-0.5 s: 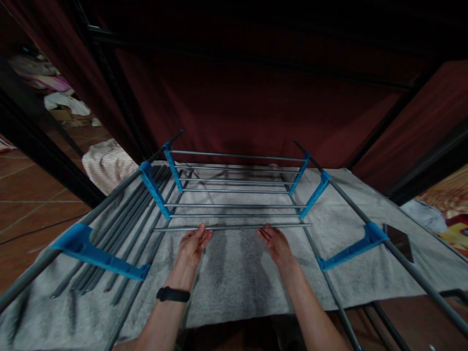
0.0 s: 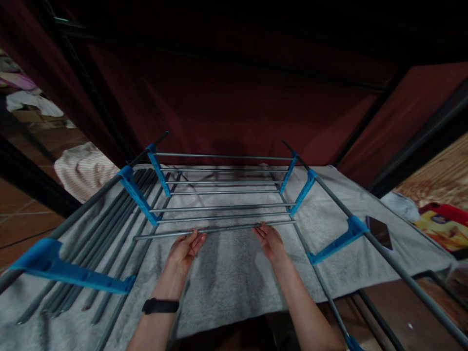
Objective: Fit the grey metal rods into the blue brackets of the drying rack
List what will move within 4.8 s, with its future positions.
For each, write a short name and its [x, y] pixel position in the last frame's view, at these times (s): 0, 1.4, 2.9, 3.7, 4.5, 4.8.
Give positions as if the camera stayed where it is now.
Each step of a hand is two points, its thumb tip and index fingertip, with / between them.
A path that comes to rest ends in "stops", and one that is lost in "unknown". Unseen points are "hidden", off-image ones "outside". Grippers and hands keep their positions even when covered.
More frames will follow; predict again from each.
grey metal rod: [219, 229] [227, 228] [230, 230] [233, 230] [201, 216] [177, 206]
left hand: [197, 234]/[193, 233] [175, 233]/[177, 230] [159, 228]/[155, 235] [165, 227]/[162, 227] [211, 219]/[209, 214] [216, 222]/[216, 216]
right hand: [260, 224]/[265, 227] [299, 221]/[299, 221] [297, 224]/[303, 229] [297, 229]/[305, 229] [271, 230]/[273, 231] [246, 238]/[246, 236]

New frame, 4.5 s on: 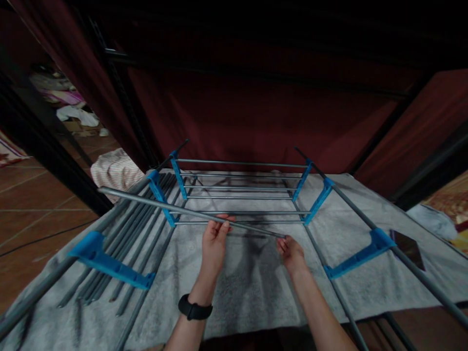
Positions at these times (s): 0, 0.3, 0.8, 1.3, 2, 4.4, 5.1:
grey metal rod: [217, 219] [196, 208] [238, 207] [220, 226] [226, 232] [247, 246] [237, 253]
left hand: [229, 223]/[226, 218] [234, 226]/[233, 220] [216, 228]/[218, 223] [204, 235]/[212, 229] [205, 237]/[213, 232] [206, 253]/[212, 254] [214, 262]/[223, 258]
right hand: [286, 238]/[287, 239] [260, 244]/[260, 242] [264, 233]/[264, 230] [279, 223]/[279, 218] [291, 221]/[296, 227] unknown

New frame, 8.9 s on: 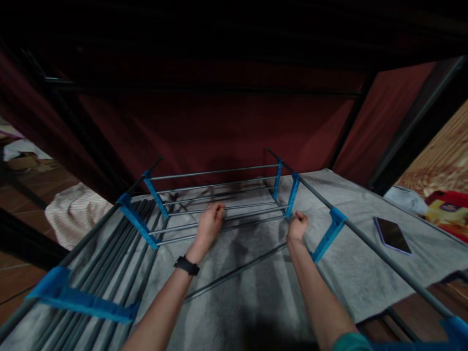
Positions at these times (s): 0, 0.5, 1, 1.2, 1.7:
left hand: [221, 209]/[225, 209] [236, 211]/[240, 209] [236, 206]/[241, 207] stops
right hand: [291, 214]/[293, 212] [281, 199]/[283, 197] unknown

